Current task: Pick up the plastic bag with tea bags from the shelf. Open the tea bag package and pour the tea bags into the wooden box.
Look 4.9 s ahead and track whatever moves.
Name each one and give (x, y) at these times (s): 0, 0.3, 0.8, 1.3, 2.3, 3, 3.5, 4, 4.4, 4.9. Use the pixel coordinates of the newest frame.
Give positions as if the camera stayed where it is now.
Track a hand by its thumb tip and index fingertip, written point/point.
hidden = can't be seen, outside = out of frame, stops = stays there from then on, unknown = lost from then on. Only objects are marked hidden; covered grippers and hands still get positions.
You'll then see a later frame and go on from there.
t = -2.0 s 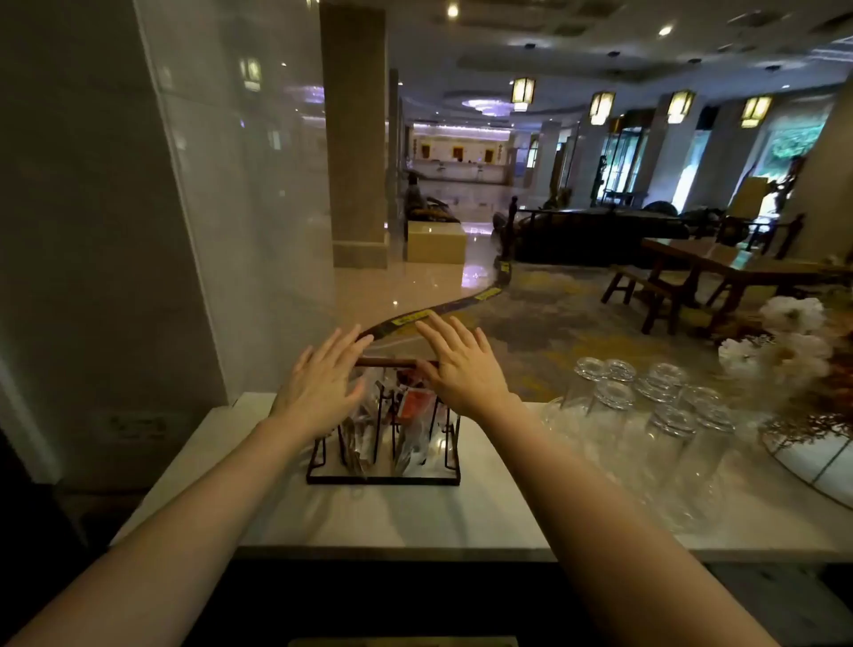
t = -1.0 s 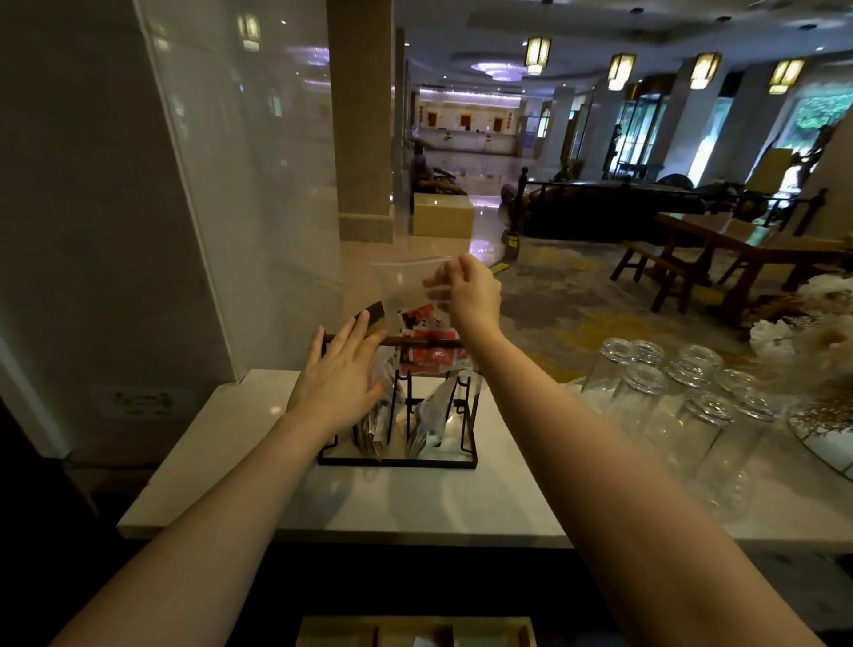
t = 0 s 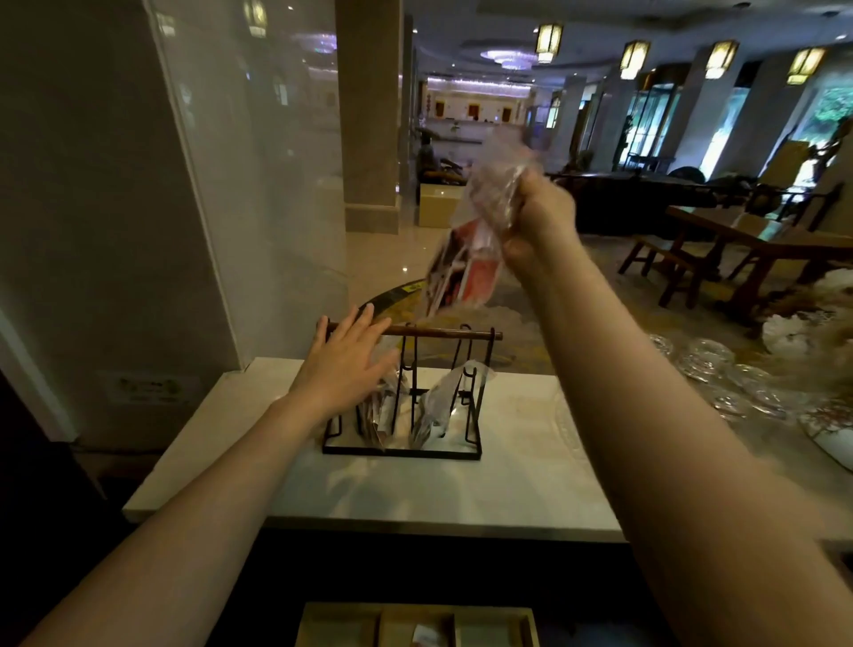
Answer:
clear plastic bag for red tea bags: (473, 237) (407, 351) (372, 359) (362, 399) (333, 497) (346, 449) (350, 437) (333, 616) outside outside
clear plastic bag for gray-green tea bags: (443, 404) (443, 404) (443, 404) (420, 385) (324, 542) (329, 479) (339, 472) outside outside outside
clear plastic bag for brown tea bags: (380, 407) (380, 407) hidden hidden (372, 382) (375, 398) (433, 390) (447, 628) outside outside
bunch of brown tea bags: hidden hidden hidden hidden hidden hidden (435, 434) outside outside outside
bunch of gray-green tea bags: hidden hidden hidden hidden (312, 580) (315, 509) (330, 505) outside outside outside
bunch of red tea bags: (464, 271) (408, 380) (363, 392) (350, 423) (323, 503) hidden hidden (335, 641) outside outside
left hand: (394, 345)/(388, 313) (353, 295)/(395, 313) (351, 319)/(356, 324) (369, 352)/(401, 347) (327, 458)/(339, 457) (344, 403)/(359, 348) (343, 417)/(353, 388) (310, 595)/(330, 575) outside outside
right hand: (507, 178)/(493, 175) (436, 291)/(418, 291) (470, 342)/(447, 320) (439, 345)/(419, 340) (348, 385)/(351, 380) (365, 360)/(360, 357) (476, 301)/(462, 308) (488, 546)/(472, 567) outside outside

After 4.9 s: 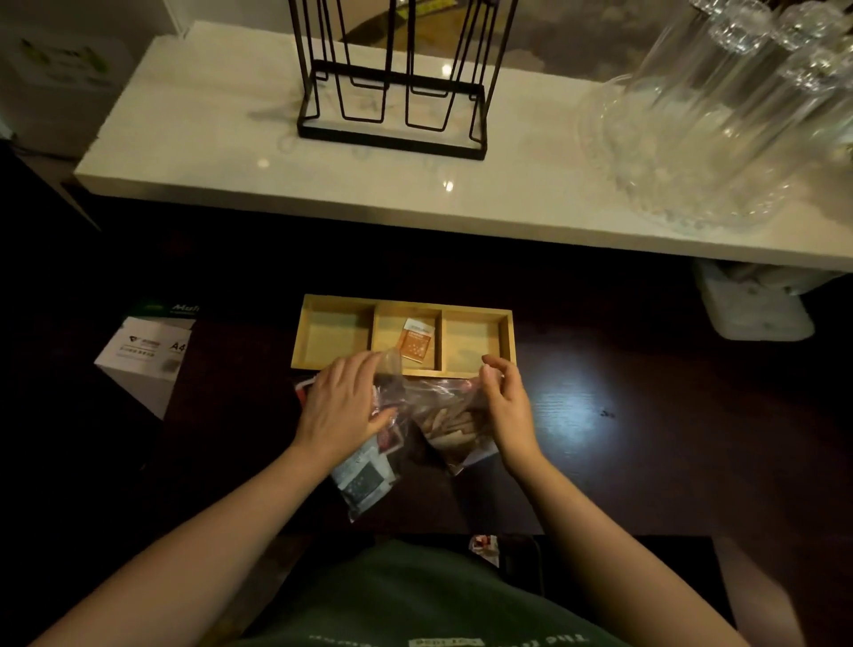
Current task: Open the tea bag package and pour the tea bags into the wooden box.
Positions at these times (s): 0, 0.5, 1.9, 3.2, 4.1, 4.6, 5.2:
clear plastic bag for gray-green tea bags: (368, 454) (384, 456) (405, 464) stops
clear plastic bag for brown tea bags: (450, 420) (442, 426) (444, 436) (445, 427) (428, 340) (359, 311) (350, 303)
bunch of brown tea bags: (453, 434) (444, 436) (446, 459) hidden (424, 353) (345, 316) (340, 312)
bunch of gray-green tea bags: (363, 478) (381, 484) (373, 485) stops
bunch of red tea bags: (330, 359) (335, 392) (350, 405) stops
left hand: (395, 414)/(370, 361) (382, 444)/(401, 419) (435, 413)/(429, 421) (441, 397)/(439, 412) (403, 381)/(412, 377) (295, 287)/(314, 309) (287, 246)/(290, 282)
right hand: (482, 370)/(481, 358) (456, 383)/(451, 369) (429, 421)/(427, 412) (437, 414)/(439, 371) (422, 300)/(428, 299) (428, 277)/(427, 274) (417, 307)/(415, 303)

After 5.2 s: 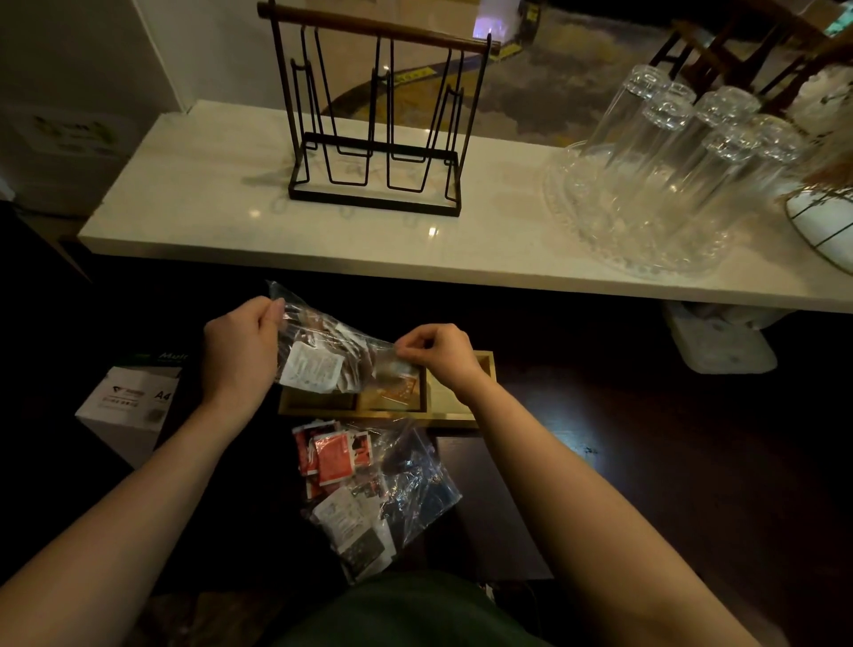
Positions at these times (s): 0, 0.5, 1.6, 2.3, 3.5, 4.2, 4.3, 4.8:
clear plastic bag for brown tea bags: (336, 350) (345, 339) (356, 296) (467, 350) (561, 398) stops
bunch of brown tea bags: (327, 358) (378, 370) (398, 384) (398, 384) (396, 369) (397, 357) (397, 355) (402, 352)
left hand: (277, 298)/(279, 331) (307, 268)/(301, 300) (323, 238)/(313, 261) (325, 345)/(317, 346) (339, 376)/(330, 370) (394, 368)/(382, 347) (396, 373)/(383, 343) (393, 385)/(385, 356)
right hand: (401, 351)/(398, 347) (411, 353)/(404, 347) (429, 335)/(424, 323) (536, 366)/(539, 369) (407, 371)/(418, 337) (397, 372)/(398, 357) (396, 369)/(398, 347) (406, 364)/(409, 338)

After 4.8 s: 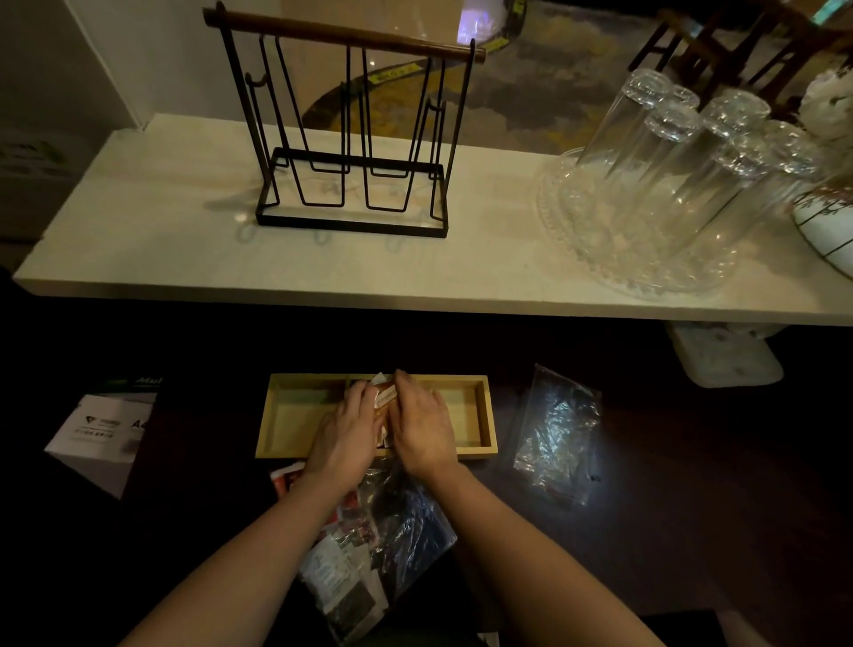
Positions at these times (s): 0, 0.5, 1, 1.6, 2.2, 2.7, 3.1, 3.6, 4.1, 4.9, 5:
clear plastic bag for gray-green tea bags: (375, 551) (368, 559) (371, 574) (376, 554) (384, 508) (384, 490) (365, 477) (393, 428) (395, 401) (427, 387) (430, 384)
bunch of brown tea bags: (384, 403) (384, 437) stops
bunch of gray-green tea bags: (344, 587) (344, 587) hidden hidden hidden (364, 497) (369, 473) (375, 443) (355, 388) (445, 405) (446, 410)
left hand: (380, 419)/(372, 386) (342, 417)/(342, 401) (381, 504)/(378, 523) (370, 487)/(371, 509) (373, 461)/(364, 484) (353, 439)/(337, 467) (359, 403)/(349, 429) (341, 423)/(365, 436) (315, 379)/(316, 400) (396, 346)/(390, 360) (406, 343)/(397, 353)
right hand: (393, 398)/(396, 367) (420, 505)/(425, 492) (378, 536)/(370, 531) (355, 527)/(356, 515) (380, 478)/(388, 484) (452, 415)/(466, 417) (341, 462)/(353, 392) (401, 345)/(426, 358) (472, 361)/(476, 361) (481, 383)/(482, 382) (483, 383)/(484, 380)

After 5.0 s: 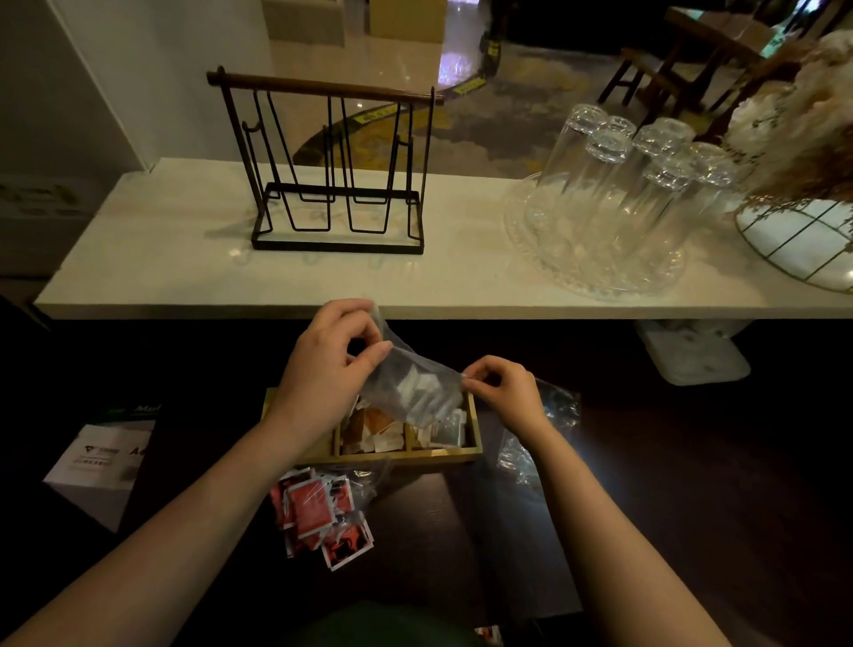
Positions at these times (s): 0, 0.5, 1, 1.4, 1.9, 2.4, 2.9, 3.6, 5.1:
clear plastic bag for red tea bags: (321, 504) (321, 504) (321, 504) (333, 497) (330, 500) (337, 475) (342, 500) (340, 503) (338, 507)
clear plastic bag for gray-green tea bags: (407, 375) (420, 359) (479, 381) (521, 405) (519, 430) stops
bunch of gray-green tea bags: (429, 410) (439, 425) stops
bunch of red tea bags: (311, 507) (311, 507) (311, 507) (329, 501) (322, 504) (326, 499) (329, 514) hidden hidden
left hand: (384, 340)/(377, 350) (404, 331)/(396, 337) (363, 376)/(359, 381) (334, 553)/(339, 496) (326, 506)/(332, 501) (315, 487)/(327, 489) (320, 510)/(322, 519) (342, 477)/(341, 496) (334, 474)/(343, 487)
right hand: (462, 383)/(462, 380) (473, 373)/(474, 372) (535, 388)/(534, 384) (568, 446)/(568, 415) (519, 422)/(518, 415) (364, 440)/(361, 448) (356, 476)/(352, 476) (336, 499)/(332, 488) (337, 497)/(330, 483)

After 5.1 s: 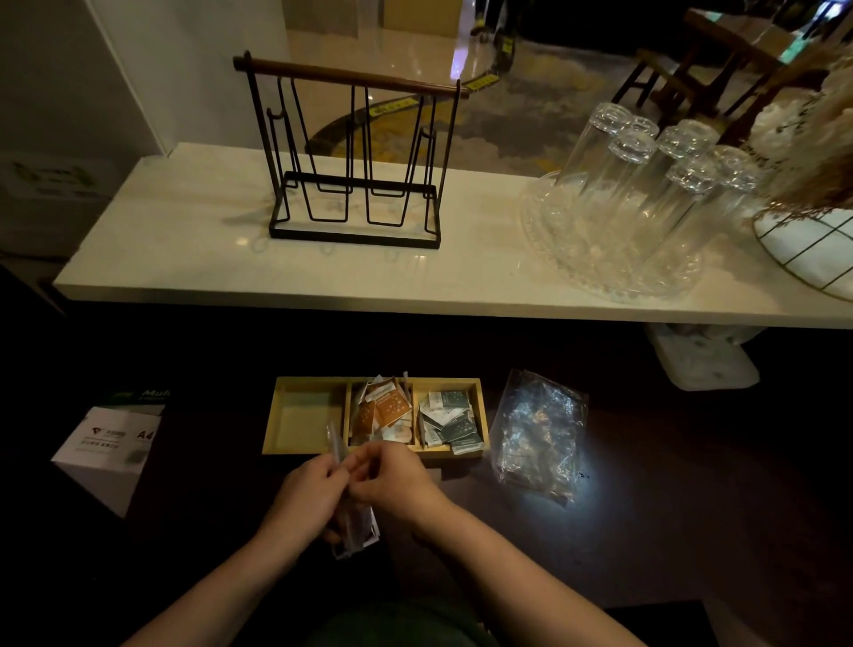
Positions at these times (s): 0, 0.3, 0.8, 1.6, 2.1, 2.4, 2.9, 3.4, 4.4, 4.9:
clear plastic bag for red tea bags: (350, 496) (355, 492) (357, 489) (336, 497) (302, 473) (247, 418) (187, 375) (191, 365) (290, 385) (531, 420)
bunch of red tea bags: hidden hidden (356, 506) (338, 515) (304, 487) (240, 426) (200, 378) (290, 415) (301, 421) (301, 421)
left hand: (346, 464)/(355, 477) (352, 465)/(360, 478) (351, 468)/(355, 487) (321, 466)/(319, 482) (276, 464)/(306, 475) (187, 408)/(210, 425) (100, 329)/(99, 359) (126, 285)/(106, 314) (210, 340)/(201, 361) (258, 458)/(249, 421)
right hand: (348, 487)/(343, 473) (351, 459)/(350, 460) (356, 457)/(360, 462) (332, 486)/(324, 445) (293, 413)/(295, 408) (313, 358)/(304, 349) (299, 359)/(291, 352) (299, 360)/(296, 361) (380, 355)/(376, 352) (583, 432)/(579, 407)

